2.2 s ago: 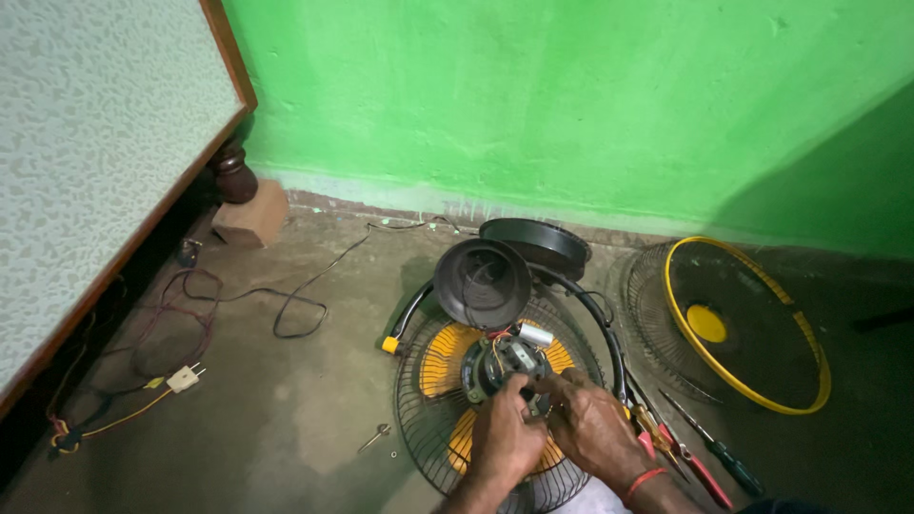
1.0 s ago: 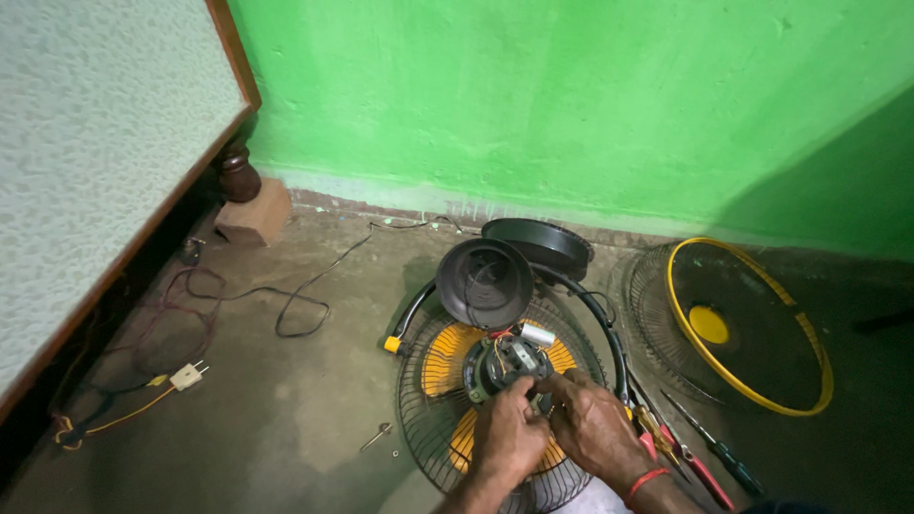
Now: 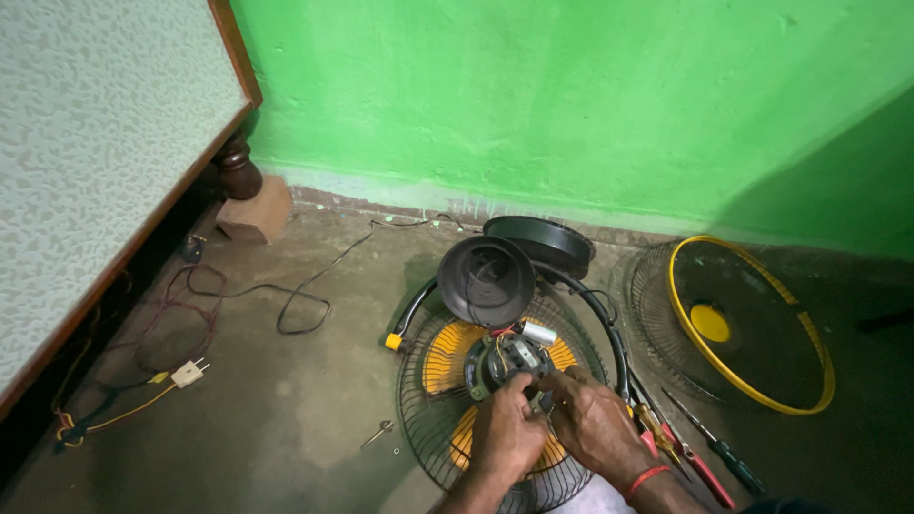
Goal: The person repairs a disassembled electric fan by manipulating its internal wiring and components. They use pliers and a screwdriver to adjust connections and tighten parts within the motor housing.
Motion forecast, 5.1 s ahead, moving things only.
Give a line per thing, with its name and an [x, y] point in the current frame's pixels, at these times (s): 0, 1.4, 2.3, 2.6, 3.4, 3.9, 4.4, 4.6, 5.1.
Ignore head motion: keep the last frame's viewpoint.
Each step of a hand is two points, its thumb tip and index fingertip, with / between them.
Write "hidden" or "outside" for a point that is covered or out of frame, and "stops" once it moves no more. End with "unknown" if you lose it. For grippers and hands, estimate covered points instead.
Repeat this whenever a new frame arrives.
small metal bolt: [540, 401] [539, 397] [537, 399] [539, 398] [542, 397] [545, 392] [571, 396] [624, 415] hidden
left hand: [538, 418]/[527, 377] [549, 414]/[539, 389] [531, 406]/[542, 393] [530, 409]/[539, 394] [532, 406]/[541, 391] [534, 401]/[547, 385] [564, 420]/[576, 399] [590, 457]/[599, 431] [592, 492]/[609, 453]
right hand: [558, 406]/[543, 383] [546, 424]/[548, 383] [536, 395]/[537, 385] [537, 394]/[536, 391] [538, 398]/[536, 389] [538, 393]/[538, 385] [580, 403]/[579, 397] [624, 425]/[624, 423] [625, 461]/[634, 453]

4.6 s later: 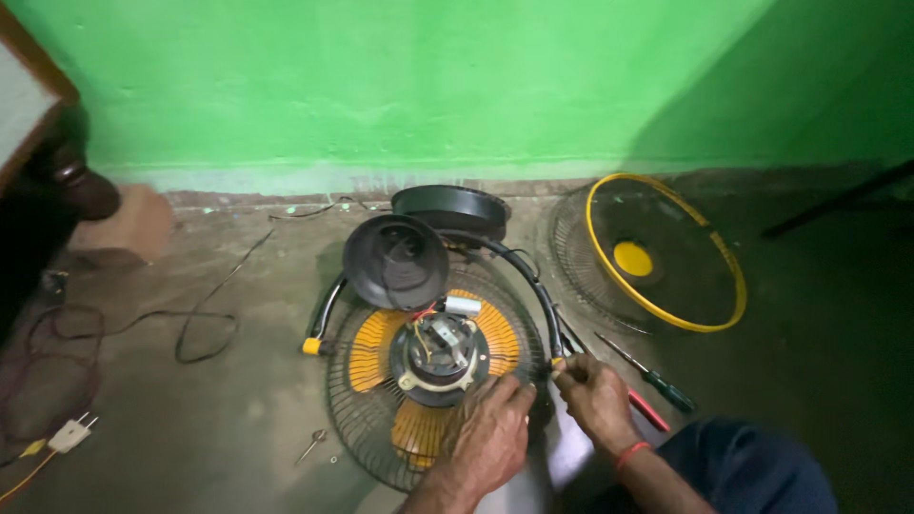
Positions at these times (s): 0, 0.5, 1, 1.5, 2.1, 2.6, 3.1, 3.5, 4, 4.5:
left hand: [522, 422]/[528, 394] [534, 451]/[547, 409] [536, 450]/[550, 408] [536, 424]/[542, 392] [404, 336]/[392, 312] [411, 338]/[398, 310] [410, 335]/[406, 318] [404, 331]/[404, 324] [401, 330]/[390, 316] [406, 323]/[403, 325]
right hand: [560, 377]/[560, 375] [568, 409]/[575, 400] [573, 404]/[571, 398] [568, 384]/[575, 377] [512, 342]/[512, 336] [446, 317]/[439, 313] [442, 321]/[433, 319] [442, 323]/[433, 319] [426, 322]/[428, 310] [418, 327]/[417, 319]

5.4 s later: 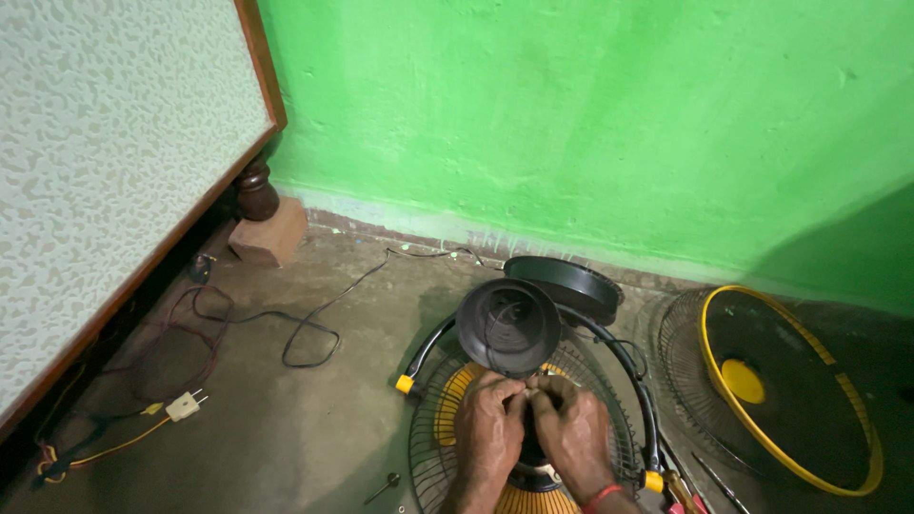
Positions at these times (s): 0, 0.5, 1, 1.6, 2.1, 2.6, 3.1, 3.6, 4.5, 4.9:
right hand: [538, 392]/[537, 382] [545, 401]/[541, 387] [544, 416]/[548, 393] [539, 418]/[547, 394] stops

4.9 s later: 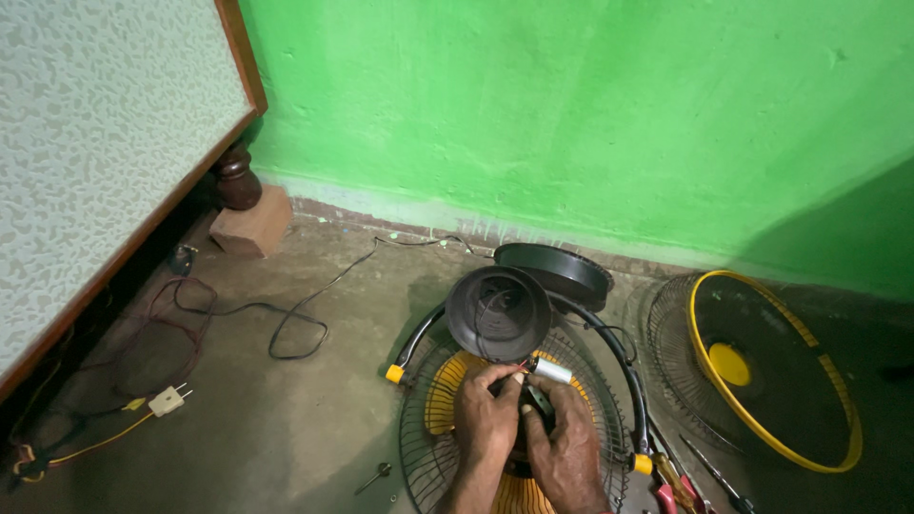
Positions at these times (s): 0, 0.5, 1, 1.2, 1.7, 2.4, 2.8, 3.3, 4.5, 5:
left hand: [518, 376]/[516, 371] [515, 376]/[515, 372] [514, 379]/[512, 375] [514, 379]/[513, 374] [511, 378]/[514, 373] [511, 379]/[512, 375] [510, 390]/[509, 379] [510, 390]/[512, 375] [505, 381]/[498, 378] [499, 383]/[499, 375]

